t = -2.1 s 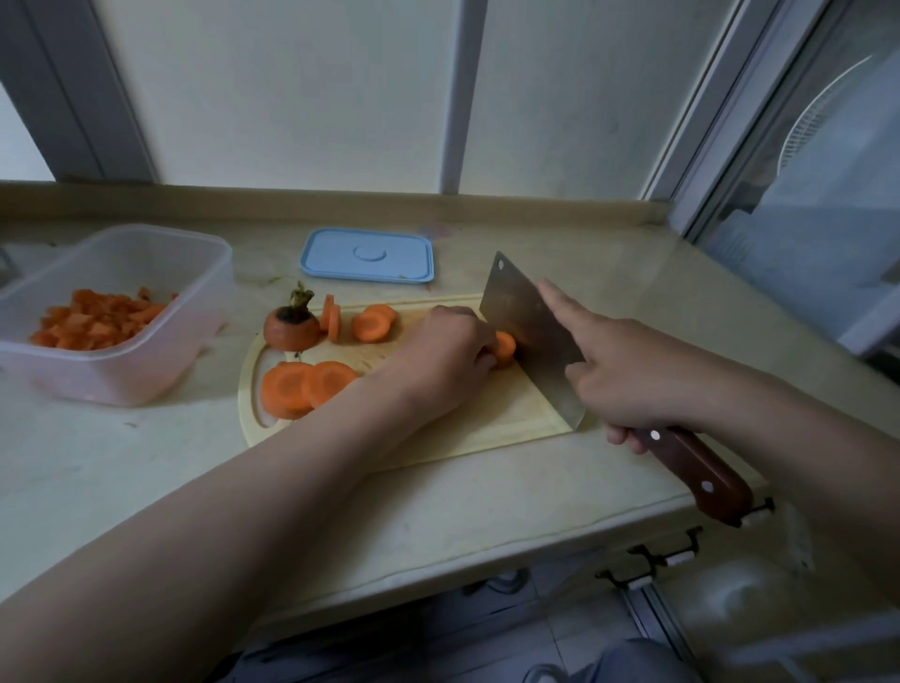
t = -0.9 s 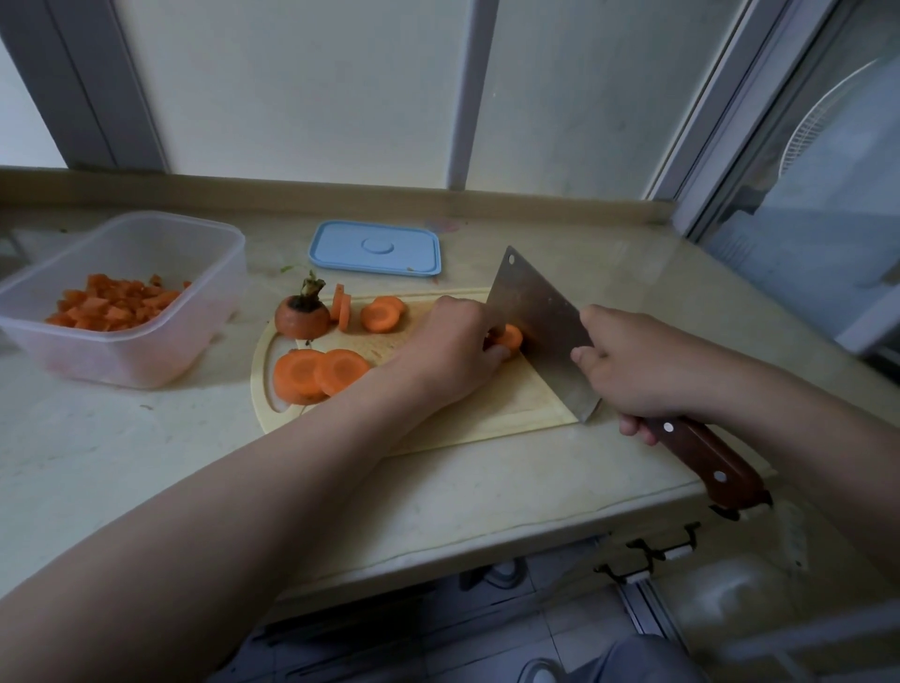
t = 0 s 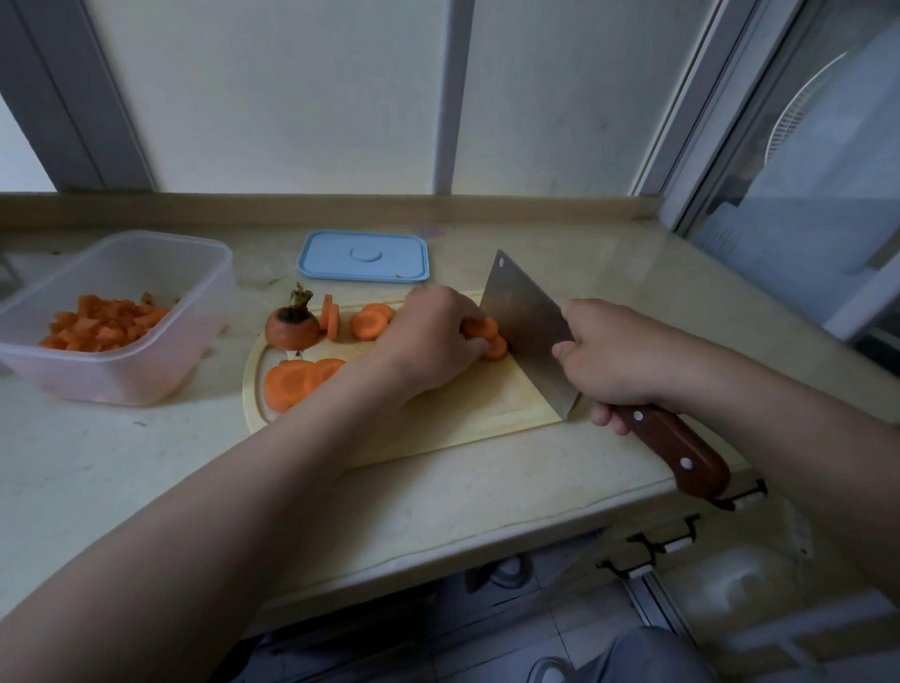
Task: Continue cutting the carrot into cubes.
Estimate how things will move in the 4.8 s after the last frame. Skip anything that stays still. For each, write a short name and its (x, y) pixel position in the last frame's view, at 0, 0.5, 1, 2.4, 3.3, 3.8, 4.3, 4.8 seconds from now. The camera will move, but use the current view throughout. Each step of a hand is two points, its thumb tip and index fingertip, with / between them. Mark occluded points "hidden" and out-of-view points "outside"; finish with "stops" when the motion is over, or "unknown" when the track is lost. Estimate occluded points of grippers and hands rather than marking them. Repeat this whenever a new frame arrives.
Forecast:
cleaver with brown wooden handle: (558, 355) (527, 329) (594, 362) (570, 340) (565, 348) (561, 365) (555, 344) (551, 360)
small stack of carrot pieces: (482, 332) (445, 302) (492, 345) (495, 345) (496, 339) (494, 348) (496, 338) (491, 349)
left hand: (488, 336)/(484, 325) (452, 307)/(450, 295) (486, 345)/(485, 342) (485, 344)/(484, 349) (490, 345)/(485, 346) (481, 343)/(484, 343) (479, 344)/(485, 348) (479, 341)/(489, 341)
right hand: (555, 341)/(561, 347) (538, 326)/(530, 332) (600, 341)/(594, 340) (571, 323)/(576, 325) (569, 334)/(575, 336) (558, 356)/(562, 364) (559, 329)/(562, 331) (554, 349)/(556, 349)

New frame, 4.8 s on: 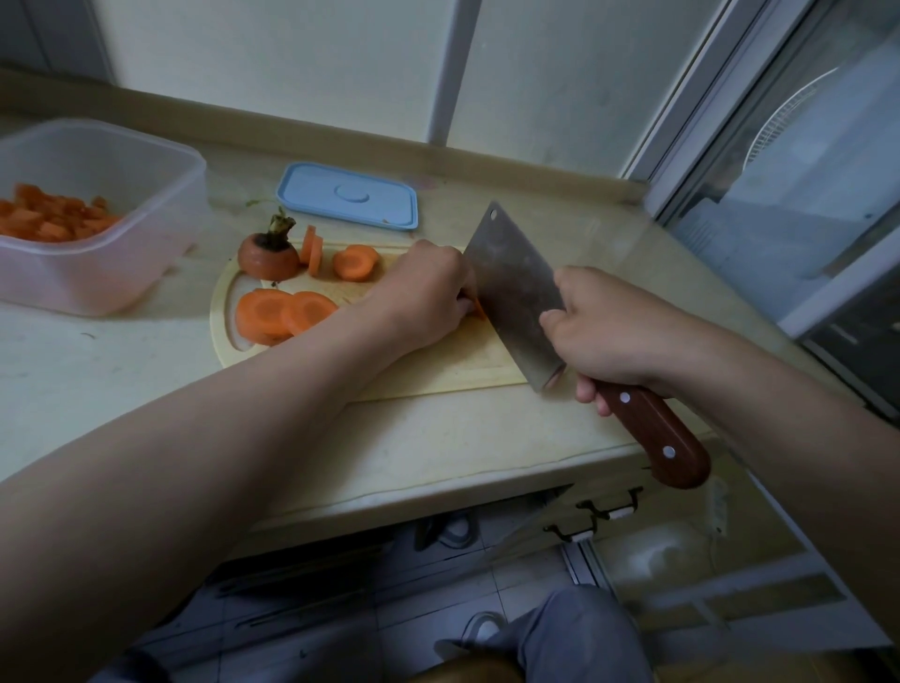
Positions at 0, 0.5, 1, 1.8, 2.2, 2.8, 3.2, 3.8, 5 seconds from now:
cleaver with brown wooden handle: (540, 318) (549, 313) (570, 306) (595, 297) (598, 296) (598, 295) (585, 317) (530, 289) (542, 305)
small stack of carrot pieces: (477, 306) (484, 303) (494, 295) (506, 305) (499, 305) (493, 307) (478, 302) stops
left hand: (466, 296)/(476, 298) (467, 299)/(466, 305) (481, 302)/(469, 280) (505, 299)/(504, 307) (484, 320)/(524, 293) (494, 307)/(490, 298) (466, 320)/(473, 270) (472, 306)/(478, 281) (483, 310)/(491, 286)
right hand: (545, 307)/(546, 308) (566, 298)/(565, 296) (583, 305)/(573, 303) (599, 297)/(587, 300) (603, 297)/(591, 299) (603, 297)/(594, 299) (607, 325)/(577, 315) (547, 302)/(532, 286) (563, 300)/(540, 284)

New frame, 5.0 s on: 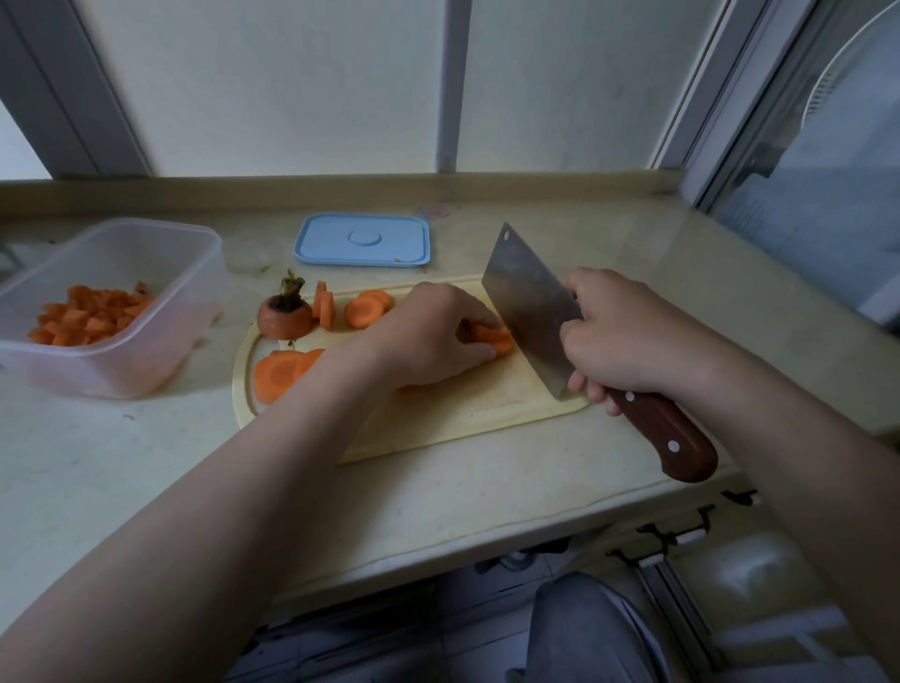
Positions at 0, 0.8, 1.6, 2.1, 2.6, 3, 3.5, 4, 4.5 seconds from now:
cleaver with brown wooden handle: (557, 334) (564, 317) (547, 346) (529, 322) (551, 343) (547, 344) (525, 352) (523, 342) (526, 332)
left hand: (496, 344)/(504, 317) (481, 338)/(491, 320) (484, 343)/(490, 338) (481, 342)/(488, 333) (466, 335)/(472, 335) (472, 337)/(471, 337) (476, 336)/(477, 329) (467, 328)/(465, 326) (447, 320)/(459, 298)
right hand: (578, 327)/(553, 311) (587, 307)/(563, 295) (555, 344)/(539, 312) (549, 324)/(532, 297) (558, 330)/(545, 318) (552, 331)/(541, 318) (528, 350)/(511, 316) (535, 340)/(517, 313) (548, 334)/(532, 322)

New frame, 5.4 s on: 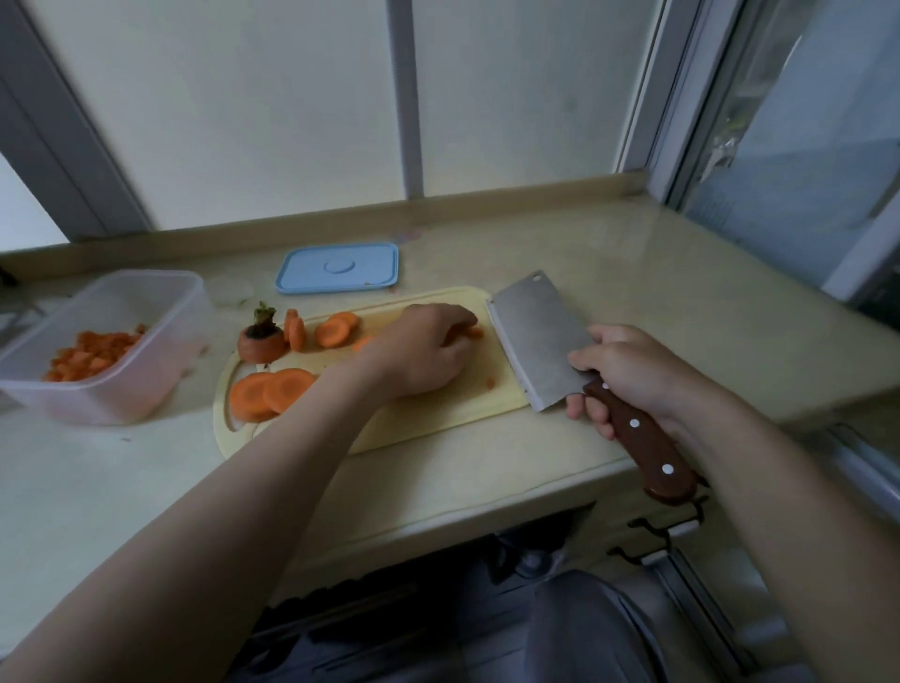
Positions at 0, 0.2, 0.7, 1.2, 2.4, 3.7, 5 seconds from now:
cleaver with brown wooden handle: (562, 363) (561, 368) (508, 381) (431, 318) (338, 272) (470, 323) (511, 333)
left hand: (459, 340)/(472, 326) (449, 330)/(467, 303) (481, 323)/(474, 330) (406, 256)/(409, 285) (154, 258)/(192, 253) (347, 275)/(338, 264) (340, 330)/(357, 299)
right hand: (577, 363)/(555, 361) (575, 368)/(555, 365) (511, 388)/(491, 384) (432, 327)/(408, 319) (343, 293)/(332, 265) (538, 363)/(525, 346) (522, 352)/(508, 355)

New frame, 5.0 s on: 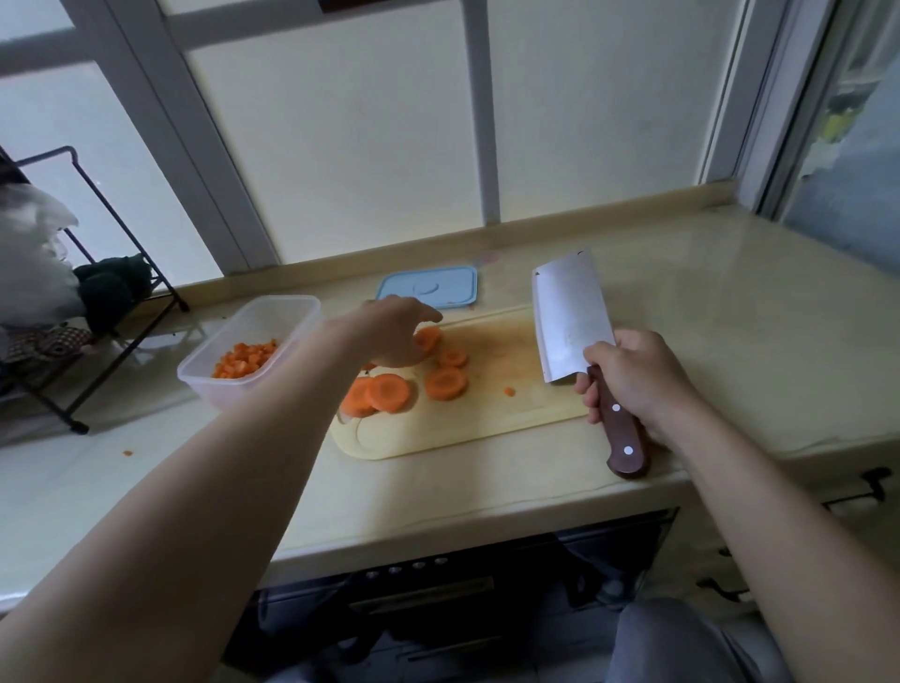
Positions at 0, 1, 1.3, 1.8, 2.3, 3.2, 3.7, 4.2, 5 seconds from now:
cleaver with brown wooden handle: (582, 344) (586, 339) (587, 337) (591, 336) (596, 332) (590, 335) (435, 345) (540, 324) (593, 358)
round carrot slice: (423, 342) (448, 350) (452, 348) (468, 342) (498, 352) (512, 362) (512, 362) (512, 362) (529, 347)
small round carrot slice: (453, 356) (453, 356) (453, 359) (476, 360) (501, 361) (512, 370) (512, 370) (512, 370) (531, 353)
left hand: (427, 342)/(441, 316) (454, 358)/(444, 347) (457, 354)/(465, 344) (476, 355)/(483, 341) (503, 367)/(522, 351) (484, 363)/(488, 366) (241, 320)/(249, 332) (415, 350)/(423, 336) (526, 353)/(524, 349)
right hand: (593, 362)/(579, 364) (597, 360)/(582, 362) (599, 361)/(584, 362) (601, 361)/(587, 363) (606, 357)/(594, 357) (601, 360)/(592, 359) (447, 356)/(441, 360) (552, 340)/(540, 343) (614, 358)/(589, 364)

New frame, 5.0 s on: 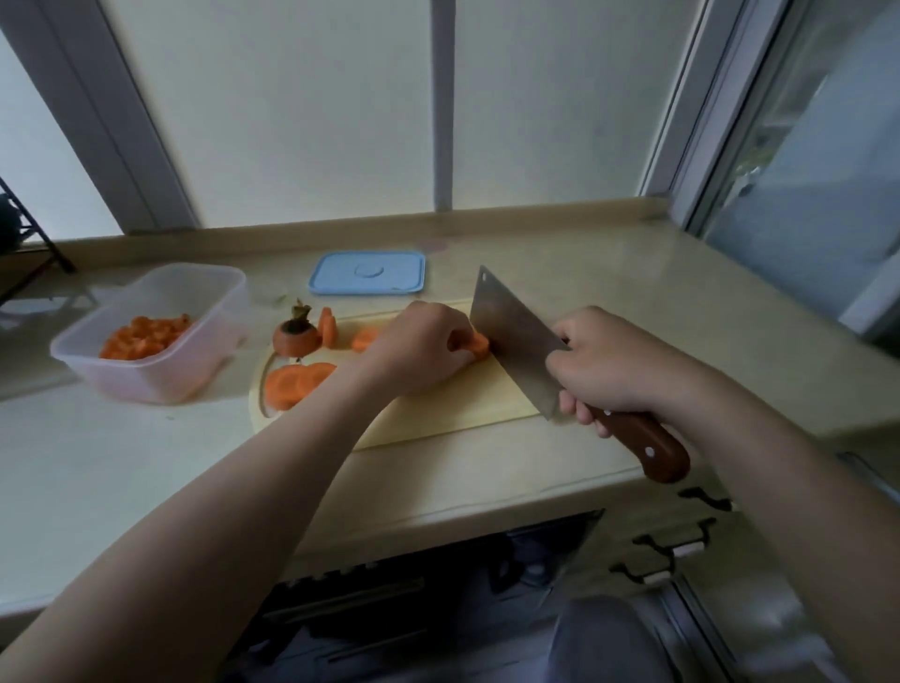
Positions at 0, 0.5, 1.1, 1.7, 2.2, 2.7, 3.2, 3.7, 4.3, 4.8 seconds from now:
cleaver with brown wooden handle: (543, 359) (537, 362) (540, 363) (509, 343) (516, 357) (525, 358) (528, 357) (507, 353) (546, 342) (545, 345)
left hand: (474, 349)/(471, 345) (461, 346)/(474, 341) (464, 348)/(476, 342) (465, 351)/(468, 346) (461, 347)/(473, 343) (463, 348)/(472, 344) (465, 349)/(476, 344) (468, 351)/(473, 344) (461, 350)/(465, 344) (423, 332)/(451, 318)
right hand: (563, 361)/(538, 365) (544, 371)/(534, 346) (545, 347)/(546, 358) (515, 340)/(515, 332) (519, 352)/(520, 354) (532, 353)/(528, 353) (533, 350)/(534, 358) (515, 359)/(510, 357) (563, 349)/(558, 353) (558, 351)/(547, 353)

